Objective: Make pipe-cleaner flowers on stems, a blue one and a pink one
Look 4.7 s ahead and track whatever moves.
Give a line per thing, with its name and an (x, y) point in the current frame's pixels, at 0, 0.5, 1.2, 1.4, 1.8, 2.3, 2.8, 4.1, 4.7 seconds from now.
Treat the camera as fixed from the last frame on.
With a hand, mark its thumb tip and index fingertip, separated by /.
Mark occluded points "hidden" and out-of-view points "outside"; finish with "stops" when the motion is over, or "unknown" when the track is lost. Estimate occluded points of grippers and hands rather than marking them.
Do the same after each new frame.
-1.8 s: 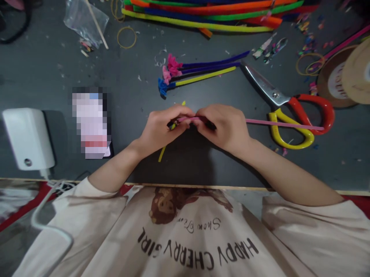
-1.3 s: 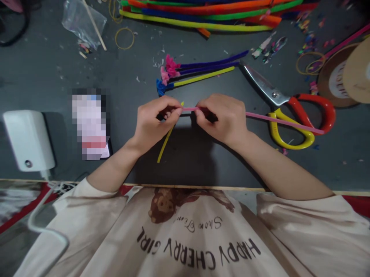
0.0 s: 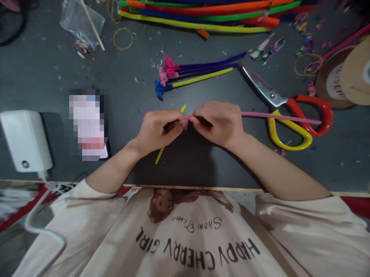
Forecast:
pink pipe cleaner: (245, 114) (239, 114) (247, 110) (249, 110) (249, 109) (250, 110) (244, 110) (237, 116) (233, 117)
left hand: (184, 122)/(182, 131) (179, 118)/(177, 128) (182, 123)/(192, 112) (184, 120)/(190, 115) (189, 120)/(187, 117) (188, 122)/(187, 120) (184, 118)/(182, 128) (183, 117)/(178, 131) (184, 120)/(175, 132)
right hand: (188, 118)/(192, 121) (179, 132)/(183, 116) (188, 121)/(186, 114) (189, 121)/(186, 115) (191, 121)/(186, 116) (193, 119)/(187, 119) (189, 122)/(188, 122) (189, 124)/(190, 130) (189, 132)/(187, 136)

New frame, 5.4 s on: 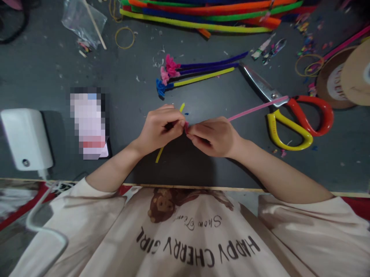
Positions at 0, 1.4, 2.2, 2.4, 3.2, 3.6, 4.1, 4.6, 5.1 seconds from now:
pink pipe cleaner: (232, 119) (194, 118) (193, 124) (191, 123) (191, 123) (194, 108) (183, 125) (188, 130) (188, 132)
left hand: (186, 120)/(179, 132) (192, 119)/(185, 130) (190, 133)/(188, 140) (190, 131)/(189, 138) (196, 132)/(186, 140) (190, 107)/(180, 121) (193, 112)/(178, 126) (193, 117)/(179, 133) (196, 121)/(182, 133)
right hand: (191, 135)/(188, 140) (197, 117)/(197, 121) (194, 120)/(201, 124) (195, 120)/(199, 125) (193, 120)/(201, 130) (195, 114)/(198, 121) (185, 121)/(190, 115) (189, 129)/(188, 124) (192, 131)/(190, 128)

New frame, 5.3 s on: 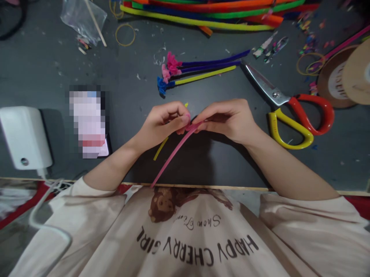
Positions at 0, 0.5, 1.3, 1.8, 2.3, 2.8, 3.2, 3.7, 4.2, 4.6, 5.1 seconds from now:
pink pipe cleaner: (190, 131) (191, 127) (188, 118) (188, 119) (188, 117) (189, 119) (189, 132) (192, 123) (189, 121) stops
short yellow pipe-cleaner stem: (165, 140) (165, 140) (165, 140) (191, 114) (168, 145) stops
left hand: (199, 118)/(184, 127) (194, 116)/(185, 121) (200, 123)/(188, 130) (200, 125)/(187, 135) (189, 119)/(182, 127) (192, 126)/(184, 133) (203, 140)/(186, 144) (190, 126)/(185, 134) (194, 129)/(185, 133) (194, 125)/(186, 130) (198, 123)/(186, 130)
right hand: (194, 130)/(193, 128) (198, 120)/(196, 118) (188, 125)/(195, 122) (193, 126)/(191, 131) (186, 118)/(193, 123) (187, 127)/(194, 127) (188, 144)/(189, 147) (189, 115)/(195, 123) (196, 119)/(195, 127) (195, 109)/(194, 121) (199, 106)/(194, 119)

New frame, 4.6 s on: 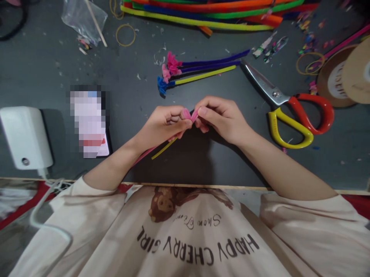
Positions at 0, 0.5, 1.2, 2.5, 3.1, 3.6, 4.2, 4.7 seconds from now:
pink pipe cleaner: (190, 118) (190, 118) (191, 123) (191, 127) (193, 120) stops
left hand: (194, 124)/(186, 129) (198, 122)/(187, 129) (190, 109)/(183, 124) (192, 112)/(181, 123) (189, 122)/(183, 129) (198, 130)/(187, 134) stops
right hand: (196, 108)/(194, 120) (200, 105)/(194, 118) (189, 118)/(192, 121) (183, 130)/(190, 132) (196, 117)/(202, 116) (195, 118)/(206, 121) (197, 117)/(203, 125) (197, 118)/(204, 127)

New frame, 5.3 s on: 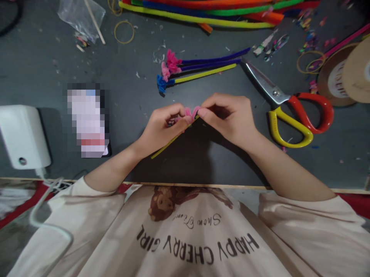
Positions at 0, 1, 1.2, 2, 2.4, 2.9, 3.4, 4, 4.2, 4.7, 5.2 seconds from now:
pink pipe cleaner: (192, 113) (189, 121) (189, 122) (185, 124) (187, 120) (190, 115) (189, 116) (189, 116) (191, 117) (189, 123) (188, 113)
left hand: (196, 118)/(184, 127) (198, 113)/(182, 125) (200, 115)/(183, 127) (189, 106)/(179, 118) (191, 107)/(185, 117) (197, 115)/(189, 126) (200, 124)/(188, 133) (187, 118)/(181, 128) (187, 120)/(181, 125) (203, 126)/(186, 137) (192, 113)/(181, 126)
right hand: (195, 110)/(198, 119) (192, 117)/(191, 113) (193, 120)/(192, 116) (196, 120)/(195, 118) (197, 115)/(196, 112) (193, 116)/(195, 114) (191, 124)/(194, 127) (187, 116)/(193, 120) (187, 121)/(194, 121) (191, 134)/(188, 139) (193, 109)/(196, 116)

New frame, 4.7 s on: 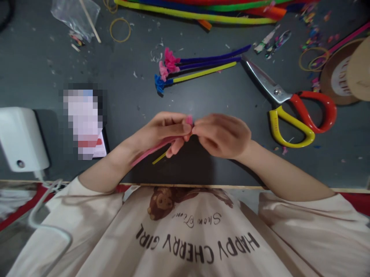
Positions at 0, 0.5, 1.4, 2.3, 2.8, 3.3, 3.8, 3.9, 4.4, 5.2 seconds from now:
pink pipe cleaner: (188, 125) (186, 114) (190, 118) (192, 121) (192, 127) (191, 125) (189, 131) (188, 132) (189, 125) (189, 121)
left hand: (202, 127)/(185, 139) (191, 114)/(180, 127) (196, 114)/(182, 128) (184, 121)/(181, 126) (185, 120)/(175, 131) (189, 113)/(177, 126) (189, 114)/(180, 127) (186, 116)/(179, 127) (192, 111)/(184, 119) (187, 122)/(178, 129)
right hand: (190, 136)/(187, 140) (192, 110)/(195, 117) (199, 105)/(201, 114) (187, 120)/(203, 125) (183, 128)/(196, 130) (184, 123)/(192, 128) (182, 129)/(192, 135) (181, 133)/(192, 137) (181, 128)/(189, 133) (195, 119)/(197, 121)

